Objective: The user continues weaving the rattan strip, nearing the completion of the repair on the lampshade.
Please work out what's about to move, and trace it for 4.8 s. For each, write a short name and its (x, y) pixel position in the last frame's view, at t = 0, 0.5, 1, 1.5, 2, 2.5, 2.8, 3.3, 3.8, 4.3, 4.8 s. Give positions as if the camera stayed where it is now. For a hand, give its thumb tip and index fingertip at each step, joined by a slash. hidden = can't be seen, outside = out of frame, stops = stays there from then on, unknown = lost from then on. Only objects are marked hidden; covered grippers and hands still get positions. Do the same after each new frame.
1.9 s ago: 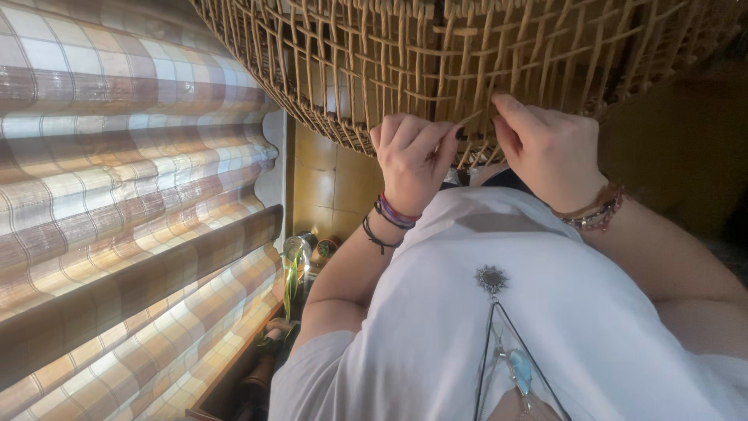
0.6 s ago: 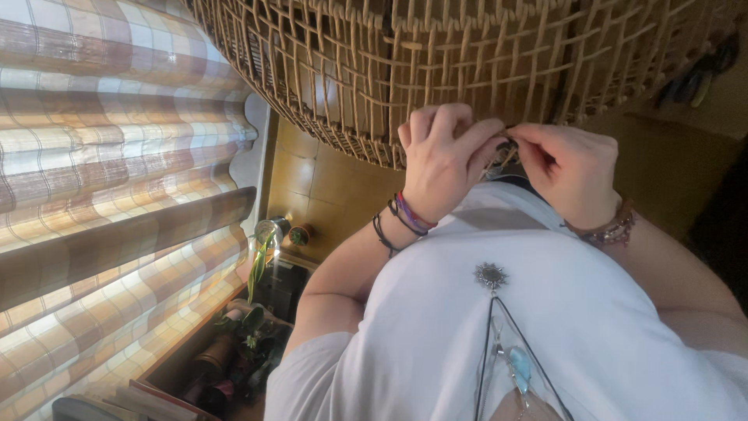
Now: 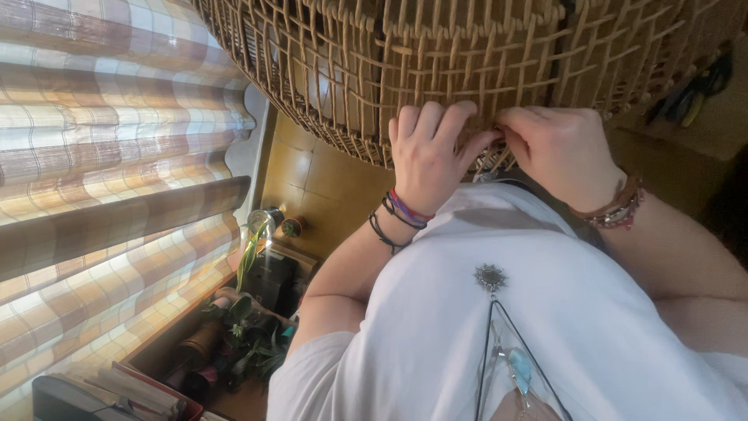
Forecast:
short rattan weaving strip: (493, 126) (540, 138) (513, 121) (507, 121) (565, 106) (559, 103) (560, 102) (578, 82) (562, 94) (579, 88) (579, 91)
left hand: (494, 132)/(463, 117) (515, 142)/(504, 119) (496, 131)/(491, 146) (502, 144)/(491, 145) (523, 137)/(532, 122) (551, 109)/(544, 120) (555, 110)/(541, 110) (536, 131)/(520, 138) (503, 146)/(500, 131) (522, 137)/(507, 111) (442, 146)/(422, 125)
right hand: (511, 129)/(502, 129) (568, 142)/(550, 138) (531, 161)/(515, 104) (535, 117)/(551, 124) (599, 113)/(607, 114) (577, 137)/(561, 82) (575, 101)/(571, 95) (610, 73)/(614, 71) (598, 78)/(610, 84) (611, 84)/(630, 85) (619, 80)/(629, 83)

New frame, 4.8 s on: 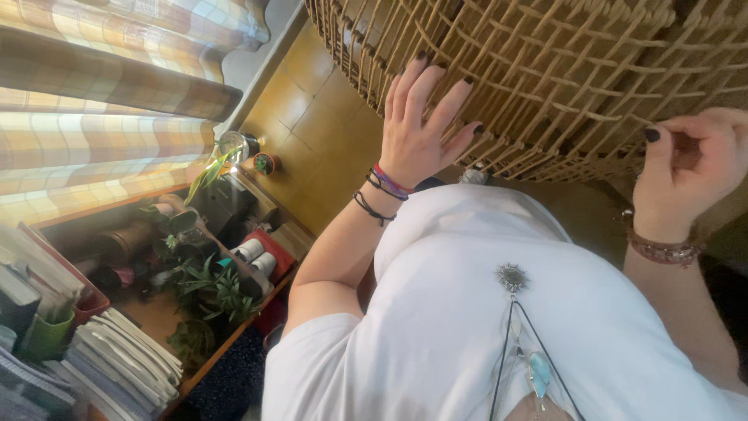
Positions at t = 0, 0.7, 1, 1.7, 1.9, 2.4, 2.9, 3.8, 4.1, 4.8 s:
short rattan weaving strip: (619, 118) (632, 120) (638, 124) (647, 122) (648, 116) (645, 110) (649, 112) (668, 106) (693, 106) (667, 103)
left hand: (475, 117)/(467, 86) (462, 107)/(467, 86) (466, 106)/(467, 84) (475, 115)/(480, 97) (523, 144)/(531, 112) (542, 135)/(536, 104) (547, 132)/(539, 99) (599, 134)/(632, 108) (599, 123)/(647, 106) (600, 149)/(621, 124)
right hand: (661, 121)/(668, 127) (656, 134)/(654, 131) (653, 140)/(656, 134) (673, 127)/(677, 133) (675, 115)/(679, 120) (675, 108)/(676, 109) (679, 113)/(679, 120) (675, 103)/(673, 105) (703, 106)/(699, 111) (692, 95)/(686, 94)

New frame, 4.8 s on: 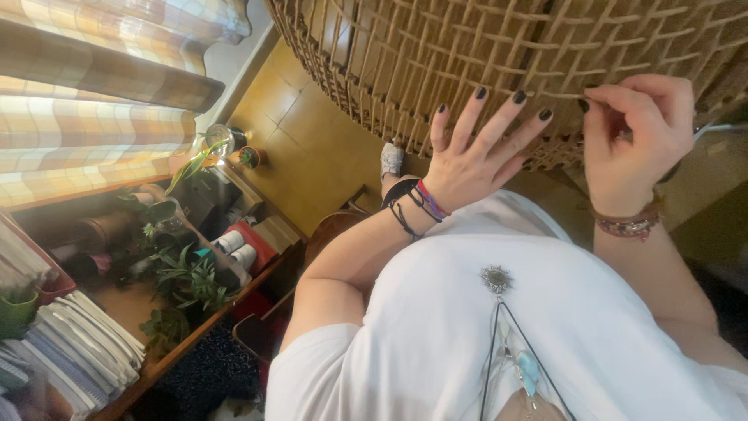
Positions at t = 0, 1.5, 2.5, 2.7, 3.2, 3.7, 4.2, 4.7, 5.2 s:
short rattan weaving strip: (567, 97) hidden hidden (551, 110) (546, 103) (530, 101) (533, 99) (538, 105) hidden
black-handled scissors: (701, 131) (732, 155) outside (638, 209) (530, 177) (511, 147) (509, 147) (505, 142) (556, 197)
left hand: (527, 144)/(540, 119) (667, 191)/(684, 173) outside (675, 215)/(646, 209) (544, 119)/(554, 104) (540, 112)/(529, 118) (542, 113)/(536, 117) (549, 113)/(539, 115) (582, 175)/(607, 168)
right hand: (600, 91)/(592, 89) (686, 266)/(693, 262) (723, 253)/(715, 223) (627, 251)/(621, 213) (498, 195)/(540, 172) (478, 166)/(526, 151) (490, 157)/(520, 149) (490, 159)/(518, 149) (540, 203)/(582, 195)

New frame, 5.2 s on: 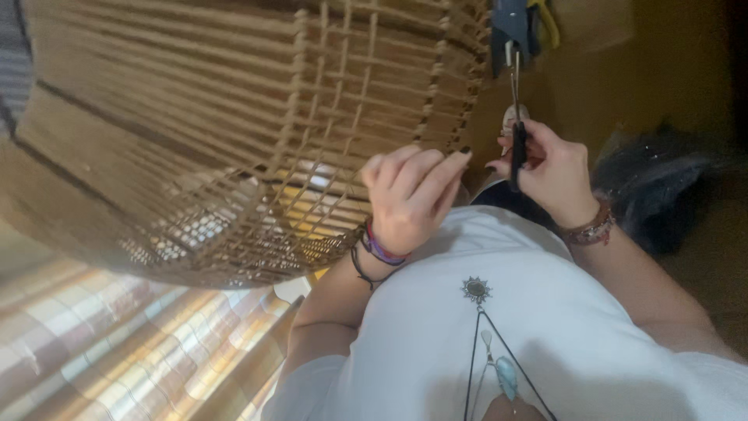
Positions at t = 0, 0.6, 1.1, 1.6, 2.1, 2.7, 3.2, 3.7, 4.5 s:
black-handled scissors: (518, 123) (342, 43) (545, 64) stops
long rattan strip: hidden hidden (560, 96) (540, 42) (550, 224) (567, 221) (601, 193) (532, 231) (552, 202)
left hand: (459, 167)/(462, 147) (354, 74)/(334, 42) (424, 213)/(417, 190) (502, 238)/(517, 214) (518, 225)/(513, 221) (482, 213)/(483, 197) (521, 203)/(524, 183) (503, 237)/(504, 210) (454, 233)/(461, 217)
right hand: (496, 166)/(514, 122) (509, 163)/(506, 136) (556, 101)/(557, 86) (542, 61)/(536, 60) (578, 224)/(577, 219) (651, 254)/(655, 244) (690, 206)/(692, 200) (564, 237)/(573, 228) (639, 239)/(646, 233)

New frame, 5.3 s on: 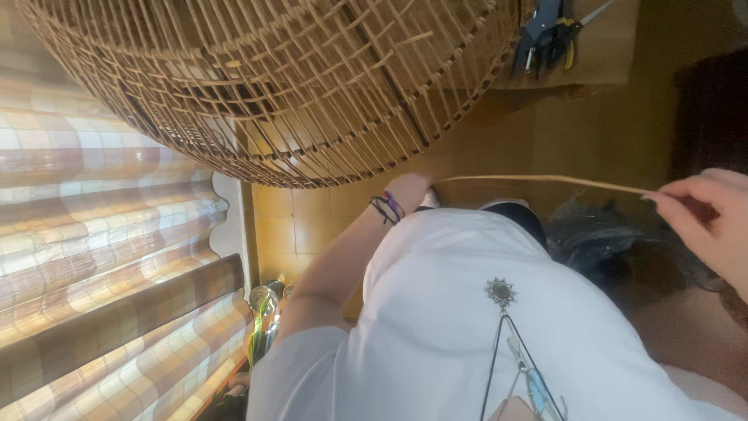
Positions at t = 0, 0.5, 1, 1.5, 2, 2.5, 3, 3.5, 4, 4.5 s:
long rattan strip: (555, 178) (530, 164) (520, 181) (528, 188) (531, 183) (541, 178) (541, 175) (528, 193) (523, 188) (530, 190)
left hand: (439, 189)/(445, 183) (429, 190)/(437, 174) (485, 198)/(494, 162) (506, 195)/(520, 176) (476, 189)/(477, 191) (435, 183)/(446, 177) (436, 188)/(444, 181) (449, 193)/(462, 177) (494, 194)/(507, 164) (514, 196)/(526, 181)
right hand: (642, 195)/(644, 196) (612, 184)/(620, 183) (567, 193)/(577, 190) (550, 196)/(559, 192) (583, 196)/(584, 191) (619, 195)/(622, 196) (612, 198)/(615, 199) (582, 203)/(589, 201) (551, 196)/(564, 196) (543, 195)/(557, 197)

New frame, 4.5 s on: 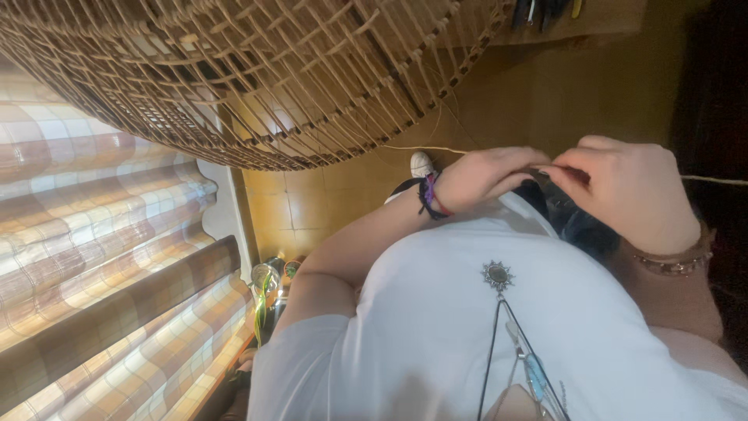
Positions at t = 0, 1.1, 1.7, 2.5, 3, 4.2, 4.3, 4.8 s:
long rattan strip: (540, 166) (542, 32) (583, 56) (731, 74) (711, 77) (712, 105) (712, 72) outside
left hand: (523, 173)/(535, 155) (523, 49)/(534, 56) (561, 65)/(562, 67) (671, 88)/(696, 72) (646, 71)/(661, 76) (693, 104)/(705, 101) (693, 75)/(704, 73) (597, 7)/(584, 0)
right hand: (556, 172)/(570, 173) outside (712, 3)/outside (660, 150)/(624, 185) (609, 205)/(581, 169) (647, 165)/(654, 158) (659, 144)/(666, 132) (674, 25)/(680, 9)

